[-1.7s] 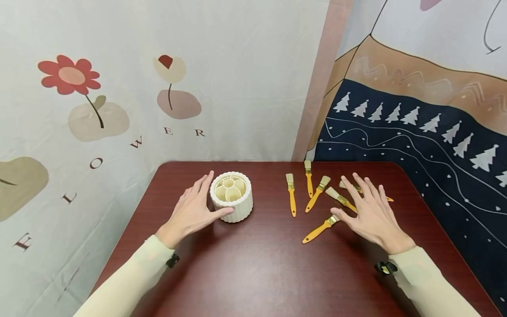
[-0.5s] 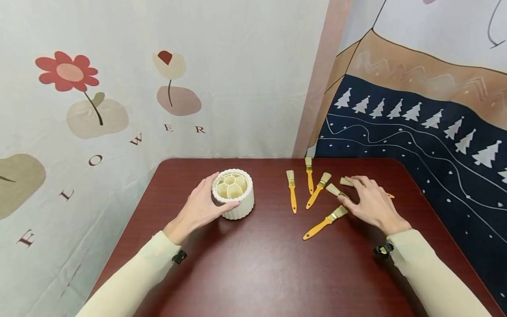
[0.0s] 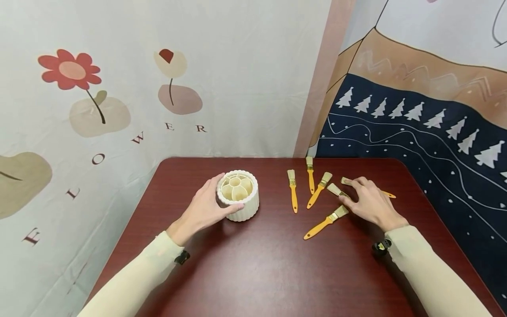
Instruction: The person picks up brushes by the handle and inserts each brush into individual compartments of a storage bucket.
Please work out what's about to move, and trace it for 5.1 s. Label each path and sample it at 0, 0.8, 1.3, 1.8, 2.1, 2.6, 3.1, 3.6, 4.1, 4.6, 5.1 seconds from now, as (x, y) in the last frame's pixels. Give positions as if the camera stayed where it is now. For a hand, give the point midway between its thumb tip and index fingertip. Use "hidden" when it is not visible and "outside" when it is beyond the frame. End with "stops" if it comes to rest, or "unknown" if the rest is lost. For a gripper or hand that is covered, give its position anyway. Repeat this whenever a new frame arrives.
white ribbed storage bucket with compartments: (238, 195) (244, 199) (250, 202) (256, 204) (259, 205) (261, 206) stops
yellow-handled paintbrush: (342, 195) (342, 195) (342, 195) (342, 195) (342, 195) (342, 195) (342, 195) (341, 195) (341, 194) (340, 190) (334, 184)
left hand: (225, 189) (233, 194) (239, 198) (244, 201) (247, 201) stops

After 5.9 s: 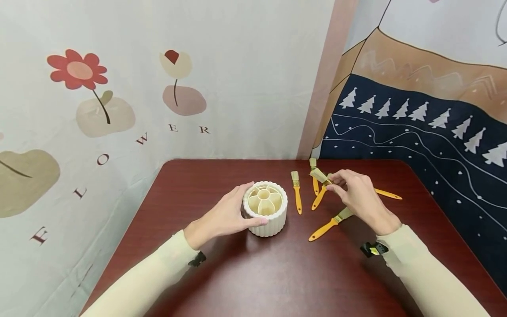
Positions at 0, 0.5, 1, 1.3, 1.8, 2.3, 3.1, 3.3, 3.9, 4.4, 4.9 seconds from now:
yellow-handled paintbrush: (328, 182) (322, 183) (319, 184) (317, 185) (307, 185) (299, 186) (289, 185) (286, 186) (274, 187) (266, 189) (261, 194)
right hand: (323, 185) (317, 187) (312, 187) (310, 188) (299, 187) (292, 185) (281, 185) (279, 184) (269, 186) (260, 188) (254, 193)

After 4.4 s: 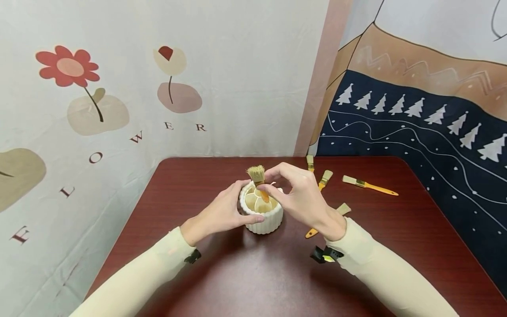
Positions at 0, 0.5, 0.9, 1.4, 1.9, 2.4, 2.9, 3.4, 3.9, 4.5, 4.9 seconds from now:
yellow-handled paintbrush: (261, 187) (257, 192) (257, 198) (259, 203) (259, 206) stops
right hand: (256, 186) (250, 191) (250, 196) (253, 203) (254, 208) (253, 210) (252, 212) (258, 210) (275, 204) (287, 204) (295, 204)

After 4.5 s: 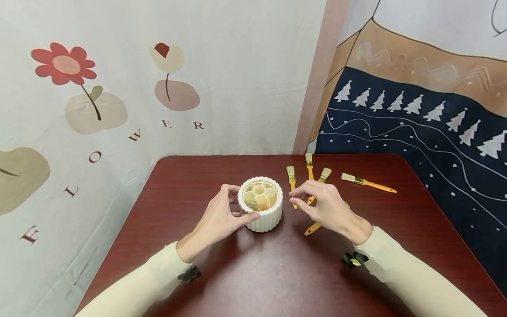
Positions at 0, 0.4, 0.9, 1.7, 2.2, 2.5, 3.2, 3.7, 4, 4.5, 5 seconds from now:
yellow-handled paintbrush: (319, 225) (319, 225) (319, 225) (326, 215) (325, 215) (326, 217) (326, 215) (325, 212) (325, 211) (329, 203) (323, 187)
right hand: (285, 202) (293, 202) (308, 203) (320, 213) (323, 216) (325, 217) (326, 217) (328, 216) (329, 215) (329, 209) (323, 198)

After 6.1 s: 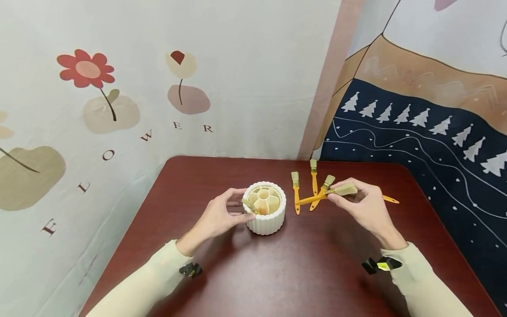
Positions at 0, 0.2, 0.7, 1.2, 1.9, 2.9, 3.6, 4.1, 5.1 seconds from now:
yellow-handled paintbrush: (325, 195) (324, 195) (320, 196) (319, 197) (312, 192) (302, 187) (290, 189) (279, 192) (266, 202)
right hand: (323, 192) (324, 191) (322, 191) (318, 190) (311, 187) (302, 185) (289, 187) (278, 191) (260, 203)

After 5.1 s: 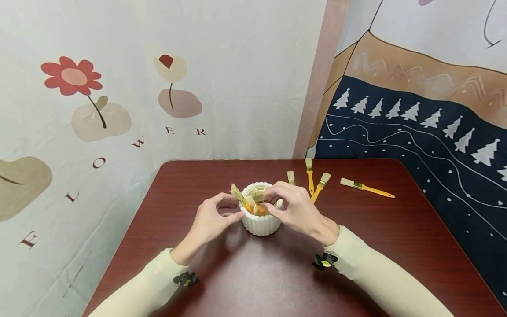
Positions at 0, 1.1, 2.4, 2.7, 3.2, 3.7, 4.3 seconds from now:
yellow-handled paintbrush: (261, 203) (256, 211) (252, 209) stops
right hand: (256, 204) (249, 214) (263, 206) (272, 198) (286, 191) (298, 188) (307, 186)

